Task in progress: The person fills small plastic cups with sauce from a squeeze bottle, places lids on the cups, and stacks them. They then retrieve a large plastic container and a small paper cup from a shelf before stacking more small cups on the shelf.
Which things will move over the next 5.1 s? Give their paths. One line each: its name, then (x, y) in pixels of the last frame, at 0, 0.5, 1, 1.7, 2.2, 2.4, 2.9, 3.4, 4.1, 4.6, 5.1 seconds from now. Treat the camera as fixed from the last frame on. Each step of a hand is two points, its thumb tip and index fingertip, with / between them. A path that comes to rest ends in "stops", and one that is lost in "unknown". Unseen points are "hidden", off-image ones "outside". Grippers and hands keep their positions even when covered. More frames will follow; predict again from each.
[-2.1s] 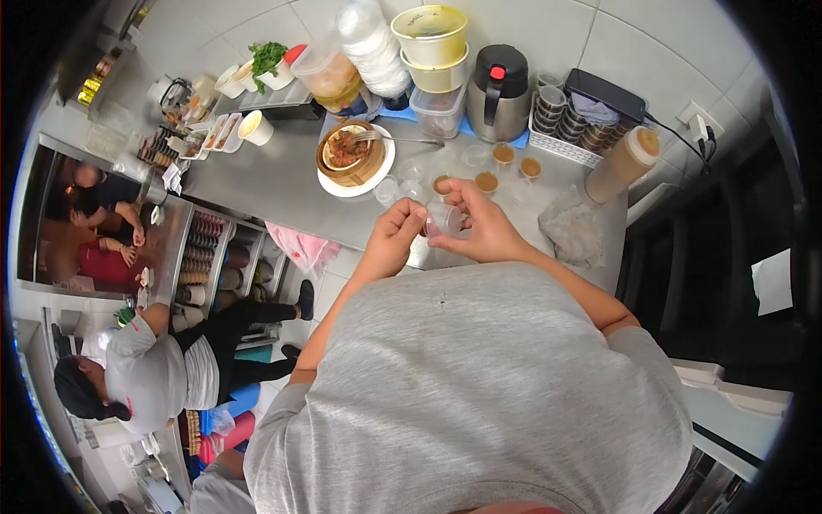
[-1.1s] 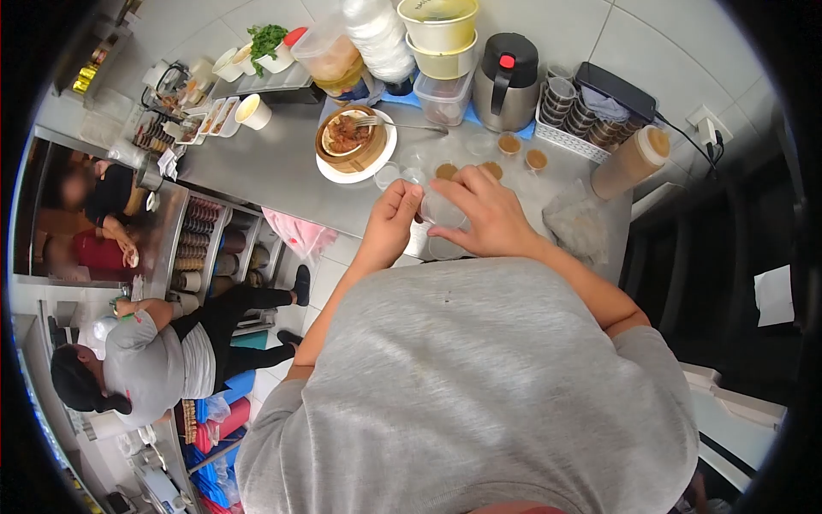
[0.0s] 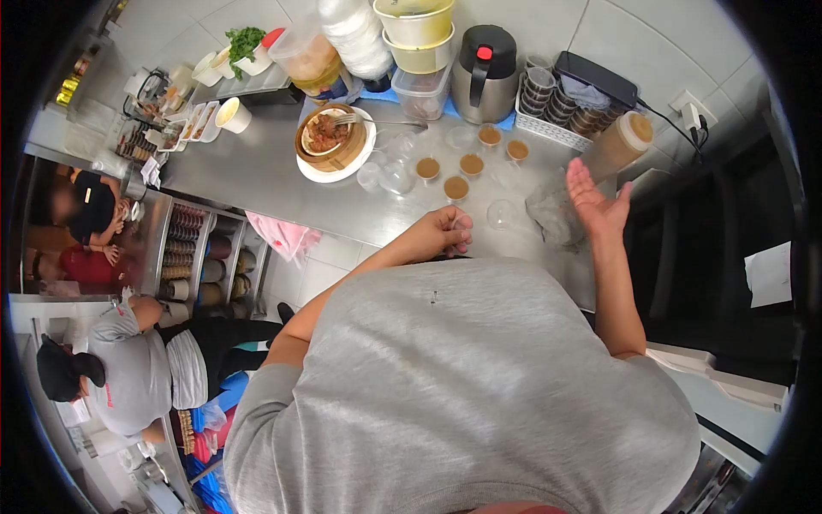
sauce squeeze bottle: (616, 146) (613, 132) (577, 165) (562, 161) (560, 156) (565, 161) (610, 144) (618, 151) stops
small lidded sauce cup: (501, 215) (501, 215) (501, 215) (501, 215) (501, 215) (501, 215) (501, 215) (495, 197) (489, 191) (491, 199) hidden
left hand: (467, 234)/(468, 229) (459, 222)/(464, 227) (471, 219)/(476, 223) (466, 219)/(470, 223) (458, 224)/(464, 229) (455, 219)/(461, 220) (460, 168)/(456, 169) (493, 207)/(497, 199) (476, 210)/(482, 198) (450, 223)/(435, 199) (446, 220)/(443, 201)
right hand: (629, 179)/(581, 163) (628, 140)/(610, 122) (564, 164)/(587, 153) (538, 166)/(570, 144) (540, 162)/(570, 143) (557, 158)/(576, 150) (612, 149)/(598, 133) (613, 178)/(594, 170) (498, 213)/(488, 195) (495, 207)/(485, 182) (464, 210)/(458, 182)

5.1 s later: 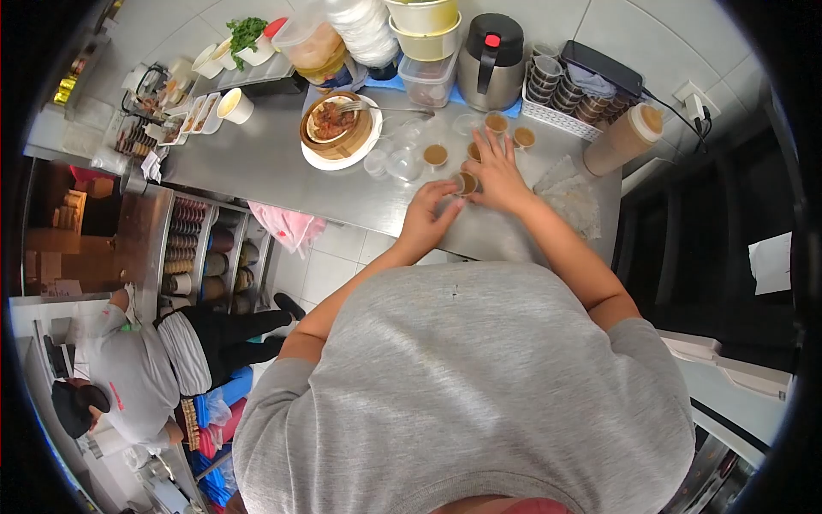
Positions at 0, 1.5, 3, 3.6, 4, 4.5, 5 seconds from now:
left hand: (456, 205)/(452, 187) (449, 165)/(421, 144) (474, 167)/(465, 135) (484, 165)/(484, 126) (484, 166)/(472, 147) (475, 166)/(477, 140) (481, 167)/(483, 149)
right hand: (473, 196)/(467, 169) (437, 117)/(439, 113) (522, 157)/(534, 155) (507, 151)/(505, 133) (503, 140)/(507, 138) (486, 169)/(484, 162) (494, 171)/(489, 160)

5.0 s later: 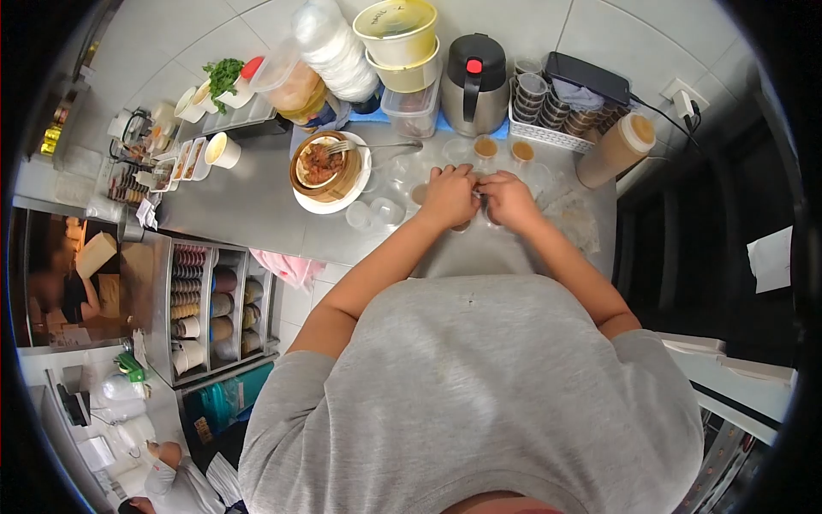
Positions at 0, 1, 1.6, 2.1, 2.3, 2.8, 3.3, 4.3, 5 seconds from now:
small lidded sauce cup: (478, 190) (429, 179) (427, 157) (427, 157) (427, 157) (427, 157) hidden hidden hidden
small lidded sauce cup: (485, 148) (485, 148) (486, 160) (489, 205) (486, 210) (486, 205) (427, 152) (433, 161) hidden
small lidded sauce cup: (521, 152) (521, 152) (521, 152) (521, 152) (521, 152) (521, 152) (518, 157) (510, 158) (464, 168)
left hand: (475, 198)/(475, 179) (442, 203)/(417, 170) (456, 215)/(435, 191) (492, 233)/(480, 196) (488, 233)/(481, 198) (491, 217)/(483, 200) (450, 168)/(429, 149) (509, 176)/(504, 145) (481, 183)/(461, 156)
right hand: (488, 201)/(482, 190) (431, 200)/(435, 173) (484, 171)/(491, 147) (483, 221)/(500, 179) (498, 225)/(493, 203) (520, 196)/(522, 175) (524, 178)/(528, 170) (503, 157)/(510, 150) (603, 169)/(636, 164)

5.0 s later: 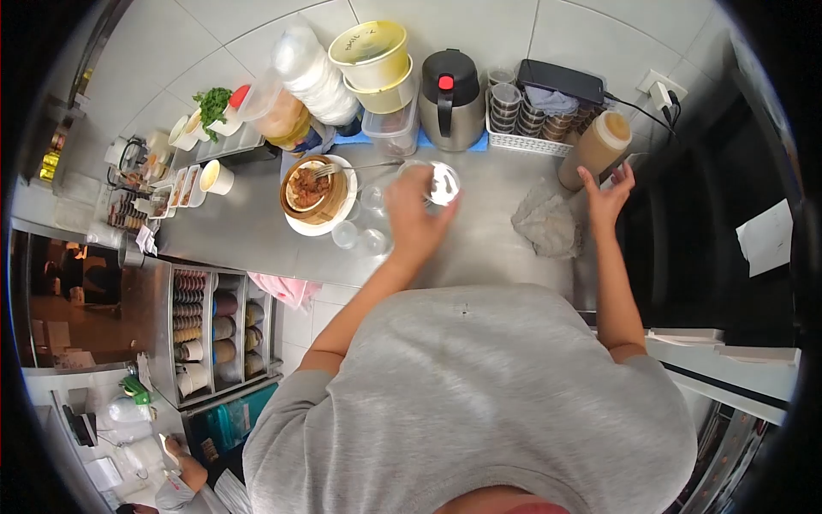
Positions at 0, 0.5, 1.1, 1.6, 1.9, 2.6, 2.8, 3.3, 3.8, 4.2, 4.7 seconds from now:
sauce squeeze bottle: (595, 150) (538, 137) (482, 135) stops
small lidded sauce cup: (441, 184) (423, 172) (487, 191) (593, 119) (589, 125) (590, 120) stops
left hand: (457, 197)/(434, 172) (438, 191)/(420, 167) (496, 216)/(490, 186) (590, 146)/(603, 119) (584, 145)/(598, 120) (573, 136)/(594, 114) (574, 135)/(593, 112) (575, 138)/(595, 115) (543, 218)/(554, 194) (379, 242)/(362, 231) (382, 251)/(355, 242)
right hand: (582, 171)/(616, 162) (515, 170)/(539, 144) (478, 224)/(493, 197) (580, 136)/(595, 135) (579, 140)/(596, 141) (582, 149)/(592, 137) (582, 151)/(581, 138) (589, 161)/(591, 152) (583, 139)/(579, 138) (482, 208)/(483, 208) (379, 210)/(375, 204)

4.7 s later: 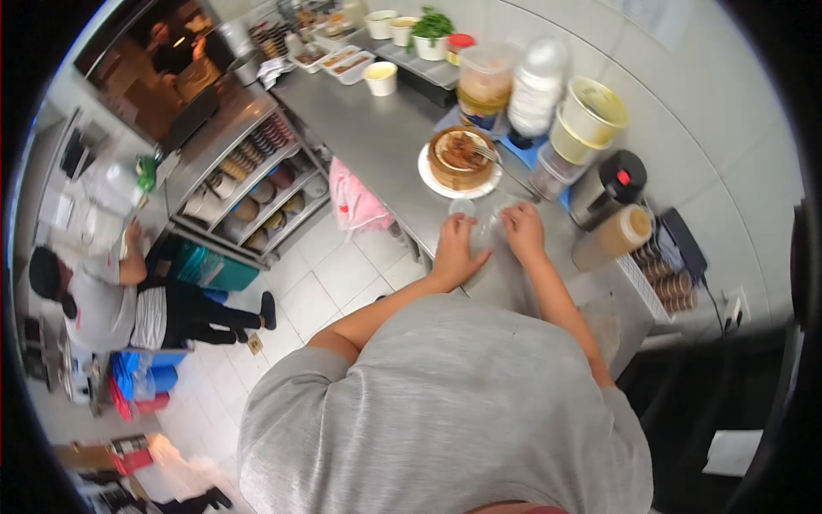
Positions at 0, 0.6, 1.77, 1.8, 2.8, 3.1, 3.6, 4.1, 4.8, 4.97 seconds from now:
empty clear cup with lid: (480, 233) (508, 240) (500, 249) (501, 248) (475, 220) stops
empty clear cup with lid: (506, 213) (557, 232) stops
left hand: (486, 248)/(474, 223) (503, 240)/(501, 240) (491, 241)/(491, 243) (492, 241)/(493, 243) (488, 246)/(481, 239) (485, 244)/(480, 239) (482, 248)/(479, 240) (481, 245)/(479, 239) (483, 246)/(481, 234) (504, 238)/(503, 219)
right hand: (503, 218)/(503, 211) (503, 255)/(512, 224) (495, 261)/(507, 229) (492, 262)/(503, 230) (639, 276)/(654, 284) (645, 261)/(644, 283) (647, 266)/(663, 289) (649, 264)/(681, 273) stops

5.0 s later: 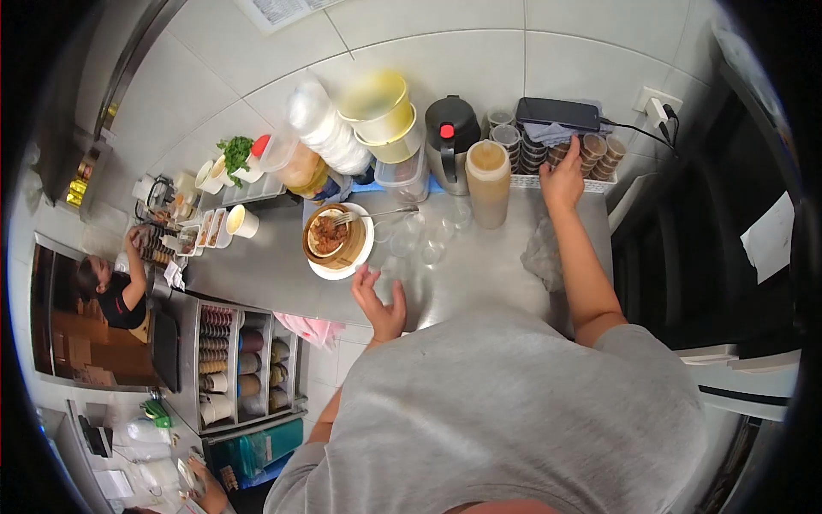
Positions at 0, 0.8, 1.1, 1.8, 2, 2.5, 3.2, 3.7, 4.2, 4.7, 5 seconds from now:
sauce squeeze bottle: (488, 182) (488, 182) (488, 182) (488, 182) (488, 182) (488, 182) (488, 182) (487, 188) (521, 175) (495, 169) (494, 166)
black phone with cable: (557, 113) (574, 116) (576, 117) (565, 121) (574, 124) (542, 125) stops
small blue-grey cloth: (548, 132) (579, 130) (581, 125) (571, 136) (584, 135) (512, 165) stops
stack of filled sauce cups: (559, 155) (560, 153) (557, 171) (522, 199) (522, 199) (524, 214) (431, 280) stops
left hand: (397, 279)/(381, 269) (550, 132)/(564, 105) (548, 112)/(563, 98) (539, 146)/(538, 112) (568, 140)/(569, 99) (420, 293)/(418, 285) (403, 257)/(394, 247) (403, 240)/(381, 237) (412, 240)/(393, 236) (403, 250)/(390, 236) (397, 273)/(382, 248)
right hand: (547, 164)/(576, 136) (548, 165)/(575, 139) (544, 190)/(570, 162) (581, 172)/(590, 154) (571, 178)/(574, 162) (510, 232)/(523, 201) (517, 184)/(464, 204) (517, 177)/(494, 177) (506, 178)/(538, 166) (474, 188)/(509, 159) (476, 183)/(507, 155)

